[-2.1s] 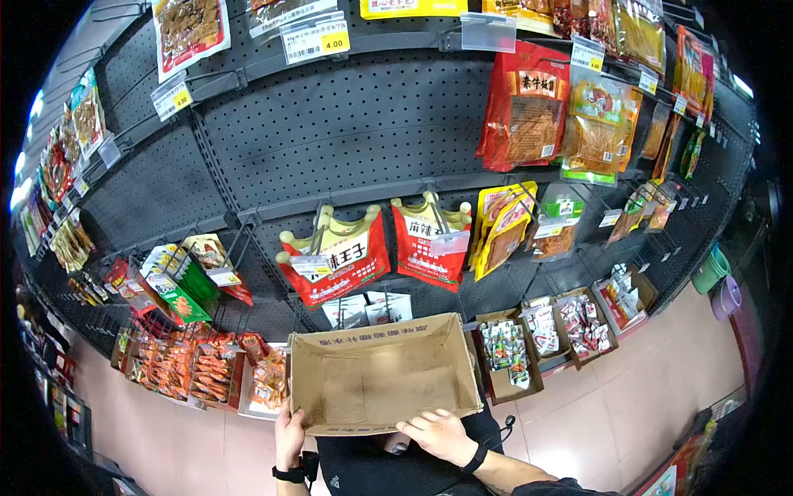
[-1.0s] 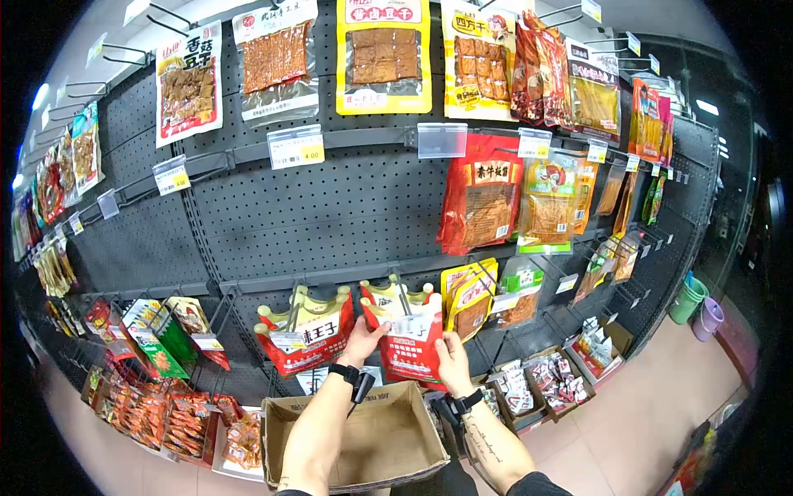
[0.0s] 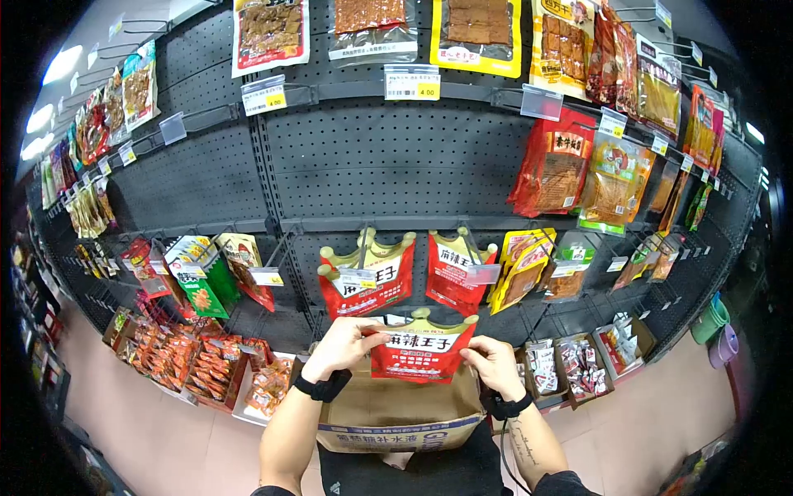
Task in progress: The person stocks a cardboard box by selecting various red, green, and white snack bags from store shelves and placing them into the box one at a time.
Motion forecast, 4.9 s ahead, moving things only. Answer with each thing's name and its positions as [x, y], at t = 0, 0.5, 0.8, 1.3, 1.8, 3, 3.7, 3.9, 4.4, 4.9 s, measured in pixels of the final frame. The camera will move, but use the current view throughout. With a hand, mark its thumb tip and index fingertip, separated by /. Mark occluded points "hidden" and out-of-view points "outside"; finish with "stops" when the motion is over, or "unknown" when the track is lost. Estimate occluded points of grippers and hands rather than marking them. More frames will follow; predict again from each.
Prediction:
narrow red crown-top snack bag: [421, 348] [420, 367] [420, 366] [417, 373] [417, 373] [405, 361] [420, 362] [426, 362] [443, 361] [443, 361]
narrow red crown-top snack bag: [460, 272] [460, 274] [453, 280] [440, 311] [426, 344] [399, 372] [458, 343] [463, 337] [473, 322] [456, 273]
left hand: [386, 339]/[386, 333] [392, 346]/[387, 337] [390, 350]/[387, 345] [403, 343]/[409, 329] [388, 359]/[408, 342] [398, 362]/[403, 345] [470, 297]/[464, 284] [469, 285]/[471, 276] [476, 275]/[468, 268] [424, 329]/[418, 326]
right hand: [463, 352]/[462, 348] [476, 306]/[492, 289] [471, 291]/[473, 280] [480, 310]/[475, 302] [471, 343]/[464, 329] [419, 379]/[426, 346] [477, 329]/[480, 316] [479, 317]/[480, 304] [481, 307]/[482, 296] [472, 273]/[477, 270]

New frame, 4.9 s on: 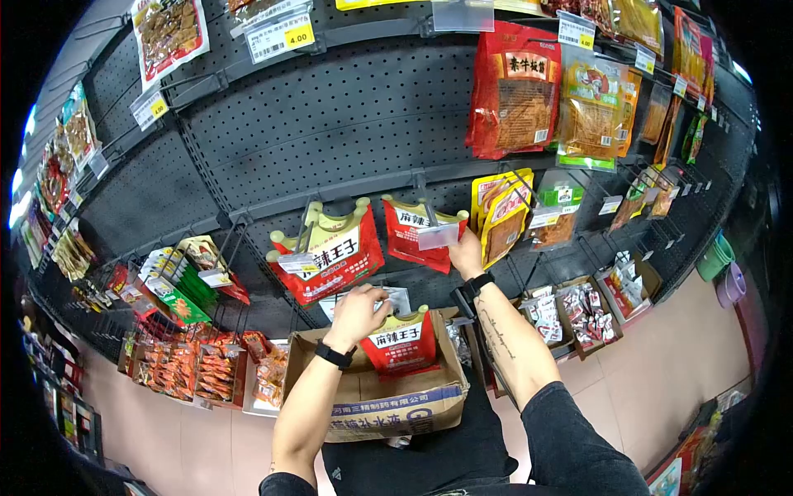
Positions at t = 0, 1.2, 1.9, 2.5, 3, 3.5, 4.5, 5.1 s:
open cardboard box: [375, 384] [375, 384] [375, 384] [375, 384] [394, 362] [376, 357] [366, 402] [366, 402]
narrow red crown-top snack bag: [399, 343] [429, 304] [438, 270] [437, 243] [429, 248] stops
wide red crown-top snack bag: [327, 253] [327, 253] [327, 253] [327, 253] [327, 253] [331, 249] [329, 291] [331, 337]
left hand: [390, 304]/[384, 301] [421, 248]/[421, 240] [426, 232]/[426, 224] [413, 214]/[413, 204] [313, 308]/[325, 302] [294, 284]/[278, 270] [261, 285]/[268, 284] [261, 335]/[267, 336]
right hand: [441, 231]/[448, 226] [457, 281]/[452, 275] [464, 240]/[460, 236] [429, 271]/[433, 252] [379, 368]/[368, 347] [365, 371]/[362, 359] [369, 269]/[367, 254] [380, 319]/[373, 305]

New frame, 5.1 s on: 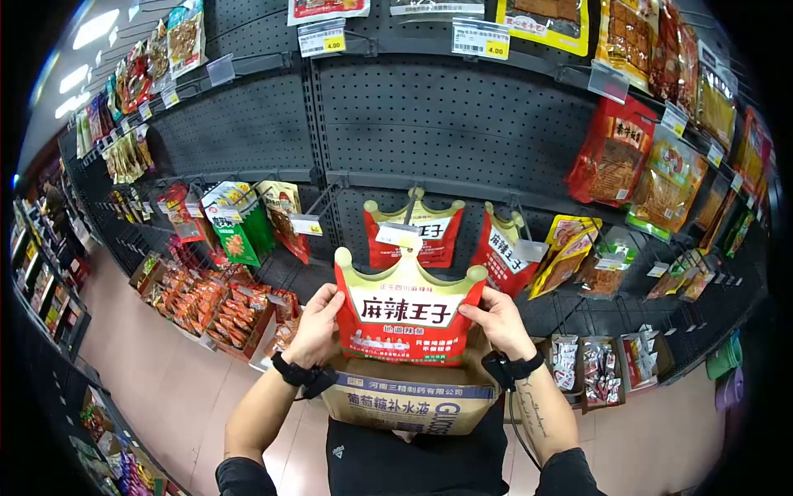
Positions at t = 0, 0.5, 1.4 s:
open cardboard box: [409, 391] [409, 391] [414, 376]
wide red crown-top snack bag: [406, 312] [429, 343] [437, 342]
wide red crown-top snack bag: [414, 232] [414, 232] [426, 253]
left hand: [339, 291]/[345, 294] [380, 295]/[374, 281] [379, 250]/[384, 246]
right hand: [462, 307]/[457, 294] [463, 363]/[464, 342] [441, 402]/[445, 383]

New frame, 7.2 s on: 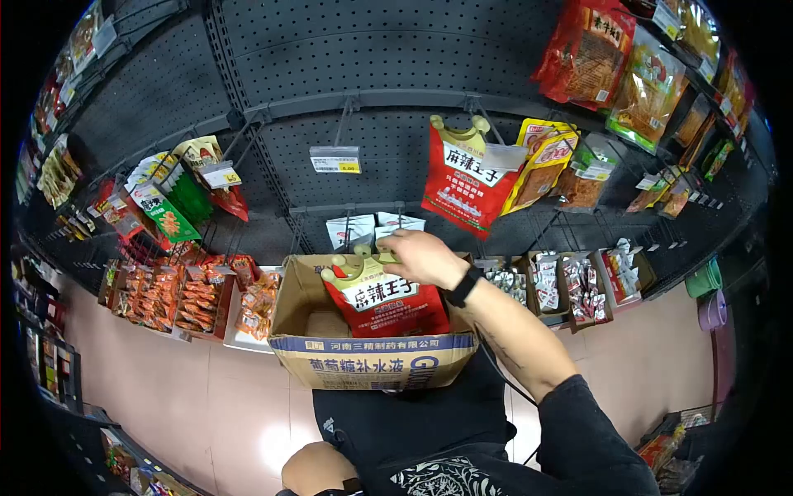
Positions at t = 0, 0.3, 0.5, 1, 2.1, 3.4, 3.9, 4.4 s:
wide red crown-top snack bag: hidden hidden hidden [391, 285] [391, 285] [348, 213] [339, 190] [350, 173]
wide red crown-top snack bag: hidden [377, 296] [370, 291] [346, 212] [356, 180] [352, 132] [352, 132] hidden

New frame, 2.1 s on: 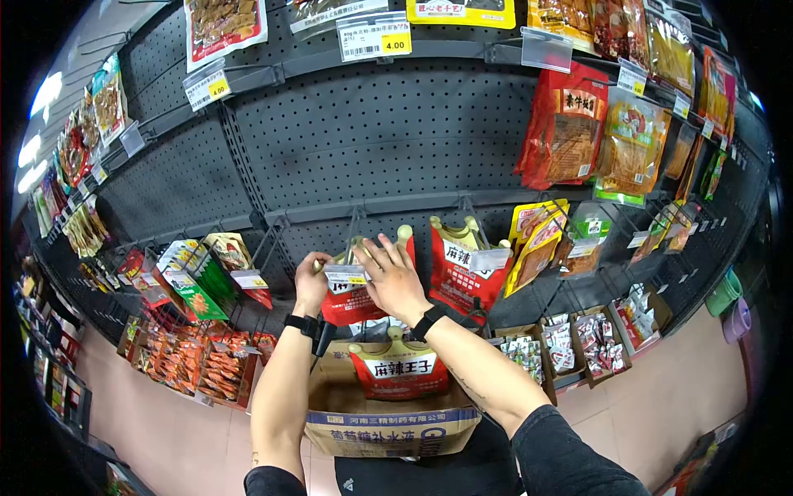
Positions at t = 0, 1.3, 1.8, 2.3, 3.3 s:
open cardboard box: [390, 403] [390, 403] [390, 403] [390, 403] [322, 462]
wide red crown-top snack bag: [399, 367] [364, 314] [357, 300] [364, 286] [365, 263]
wide red crown-top snack bag: [365, 283] [358, 246] [358, 246] hidden hidden
left hand: [330, 263]/[330, 258] [348, 295]/[343, 289] [332, 282]/[327, 274] [331, 271]/[334, 262] outside
right hand: [369, 281]/[360, 249] [368, 272]/[369, 269] [357, 267]/[352, 257] [365, 244]/[369, 240] outside/[405, 495]

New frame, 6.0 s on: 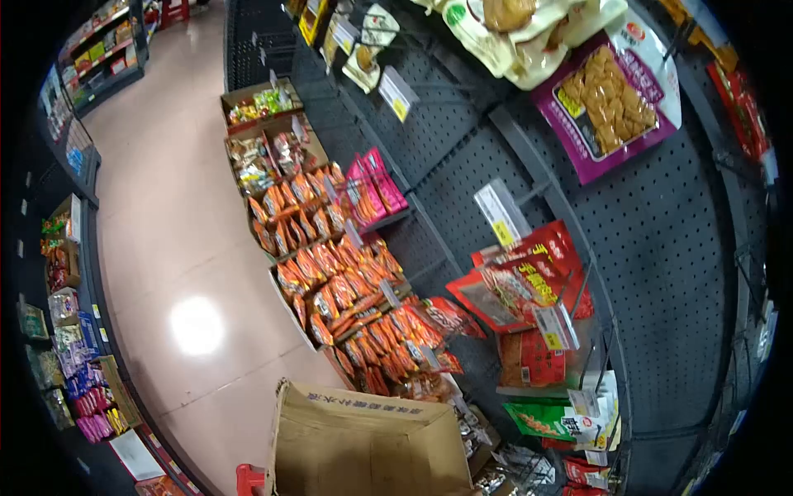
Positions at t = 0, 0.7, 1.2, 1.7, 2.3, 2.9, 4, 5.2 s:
open cardboard box: [365, 449] [424, 419] outside outside [481, 490] [473, 489] [477, 495] [477, 495]
white and red fish snack bag: [583, 430] [583, 430] [583, 430] [583, 430] [583, 430] [583, 430] [580, 431] [553, 491]
left hand: outside/[251, 487] [267, 405]/[270, 392] [336, 394]/[346, 380] outside [419, 487]/[448, 476] outside [553, 464]/[564, 446] [556, 493]/[558, 490]
right hand: outside outside outside outside outside outside [580, 443]/[584, 442] outside/[578, 495]

